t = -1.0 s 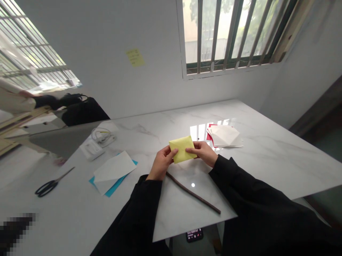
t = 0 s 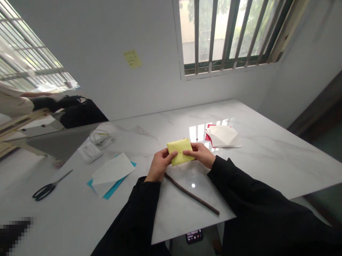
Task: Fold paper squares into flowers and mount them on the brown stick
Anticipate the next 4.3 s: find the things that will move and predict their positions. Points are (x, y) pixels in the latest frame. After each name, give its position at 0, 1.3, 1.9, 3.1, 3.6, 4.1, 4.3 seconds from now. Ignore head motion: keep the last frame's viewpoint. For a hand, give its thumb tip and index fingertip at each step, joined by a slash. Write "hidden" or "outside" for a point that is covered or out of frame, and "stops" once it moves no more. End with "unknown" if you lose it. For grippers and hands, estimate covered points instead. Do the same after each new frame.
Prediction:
folded yellow paper: (180, 151) (180, 151) (180, 151) (168, 148) (172, 151) stops
left hand: (179, 153)/(178, 149) (180, 152)/(178, 153) (180, 152)/(178, 154) (167, 147)/(167, 149) (172, 149)/(172, 150) stops
right hand: (182, 153)/(180, 149) (179, 154)/(179, 155) (179, 154)/(179, 155) (186, 143)/(185, 143) (181, 142)/(184, 144) (182, 139)/(183, 139) (179, 146)/(180, 146)

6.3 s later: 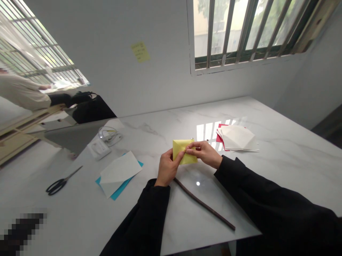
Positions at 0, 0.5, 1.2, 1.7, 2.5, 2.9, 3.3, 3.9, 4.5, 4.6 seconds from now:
folded yellow paper: (184, 151) (184, 151) (184, 150) (185, 150) (185, 150) (185, 150) (185, 145) (193, 141) (198, 142) (197, 143)
small metal thumbtack: hidden hidden hidden hidden hidden hidden (185, 145) (193, 141) hidden hidden
left hand: (187, 152)/(186, 150) (187, 152)/(185, 150) (186, 151)/(184, 149) (187, 152)/(185, 150) (187, 151)/(185, 151) (185, 149)/(183, 149) (179, 147)/(175, 143) (162, 148)/(163, 142) (156, 166)/(159, 155) (162, 168)/(165, 160)
right hand: (184, 152)/(186, 152) (183, 152)/(186, 152) (184, 150)/(186, 137) (184, 149)/(186, 145) (184, 150)/(188, 147) (184, 149)/(186, 146) (190, 138)/(187, 142) (193, 145)/(193, 140) (197, 145)/(196, 142) (197, 144)/(195, 142)

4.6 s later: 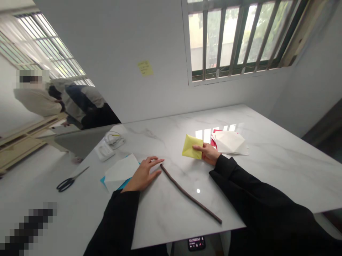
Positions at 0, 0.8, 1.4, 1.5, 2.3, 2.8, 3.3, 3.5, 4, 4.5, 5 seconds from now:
folded yellow paper: (192, 147) (195, 157) (196, 163) (195, 163) (194, 163) (190, 155) stops
brown stick: (188, 196) (181, 195) (178, 196) (178, 197) (182, 201) (182, 206) stops
left hand: (160, 170)/(163, 163) (184, 154)/(184, 151) (187, 159)/(189, 156) (188, 160)/(189, 157) (190, 161)/(190, 159) (189, 156)/(189, 153) stops
right hand: (192, 147)/(191, 146) (197, 156)/(197, 156) (194, 162)/(195, 159) (194, 162)/(195, 160) (194, 163)/(194, 160) (192, 157)/(189, 153) stops

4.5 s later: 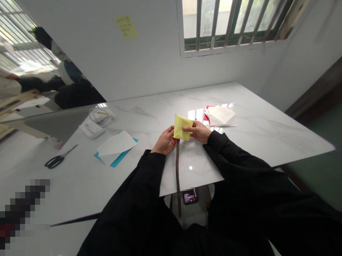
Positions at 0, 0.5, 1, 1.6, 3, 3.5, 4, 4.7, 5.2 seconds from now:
folded yellow paper: (183, 127) (183, 127) (183, 128) (187, 127) (193, 134) (188, 134) (187, 135) (185, 132) (186, 131)
right hand: (182, 129)/(181, 126) (183, 129)/(181, 126) (184, 130)/(182, 127) (188, 129)/(184, 126) (192, 135)/(191, 134) (189, 134)/(188, 132) (188, 135)/(186, 131) (187, 133)/(182, 130) (186, 133)/(182, 130)

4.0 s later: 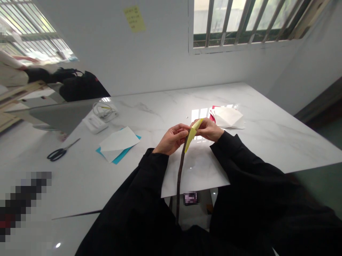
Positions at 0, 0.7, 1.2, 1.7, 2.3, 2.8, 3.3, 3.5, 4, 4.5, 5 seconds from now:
folded yellow paper: (192, 134) (191, 132) (191, 131) (192, 130) (195, 136) (196, 135) (194, 132) (191, 132) (189, 131) (181, 124) (172, 118)
brown stick: (180, 176) (181, 174) (181, 174) (182, 175) (180, 175) (179, 176) (180, 176) (182, 176) (186, 174) (188, 161) (194, 153)
small metal thumbtack: hidden hidden hidden hidden hidden hidden hidden hidden hidden (182, 124) (173, 118)
left hand: (188, 132)/(189, 131) (188, 131)/(188, 129) (187, 130)/(188, 128) (187, 130)/(188, 127) (188, 133)/(188, 131) (190, 134)/(190, 132) (190, 133)/(190, 131) (188, 131)/(189, 130) (187, 131)/(187, 129) (180, 124)/(182, 120) (172, 119)/(171, 117)
right hand: (194, 135)/(192, 131) (193, 133)/(188, 130) (193, 133)/(188, 129) (193, 133)/(188, 129) (195, 136)/(196, 132) (195, 135)/(195, 131) (194, 135)/(193, 131) (192, 133)/(190, 129) (190, 135)/(186, 128) (188, 125)/(185, 124) (185, 142)/(184, 146)

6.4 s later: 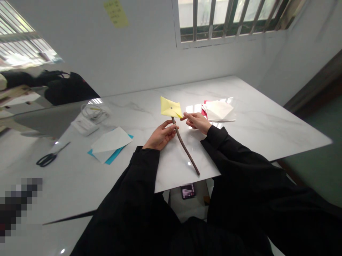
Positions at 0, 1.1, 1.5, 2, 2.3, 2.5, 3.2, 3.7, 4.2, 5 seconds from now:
folded yellow paper: (171, 108) (171, 109) (174, 109) (176, 109) (177, 109) (178, 110) (179, 110) (181, 111) (178, 109) (177, 110)
brown stick: (183, 146) (183, 145) (184, 150) (182, 152) stops
small metal thumbtack: (172, 108) (172, 109) (175, 109) (177, 109) (178, 109) (180, 110) (181, 111) (182, 111) (178, 109) (177, 109)
left hand: (177, 126)/(175, 123) (178, 126)/(175, 124) (179, 128)/(177, 125) (180, 128)/(178, 126) (180, 128)/(178, 126) (181, 129)/(179, 126) (181, 130)/(179, 127) (181, 131)/(180, 128) (179, 128)/(178, 126) (180, 128)/(178, 126)
right hand: (181, 111)/(181, 119) (182, 112)/(180, 120) (185, 112)/(184, 112) (185, 110)/(184, 118) (186, 110)/(185, 111) (186, 108)/(185, 114) (185, 110)/(185, 112) (185, 110)/(185, 109) (186, 107)/(186, 116) (185, 108)/(186, 124)

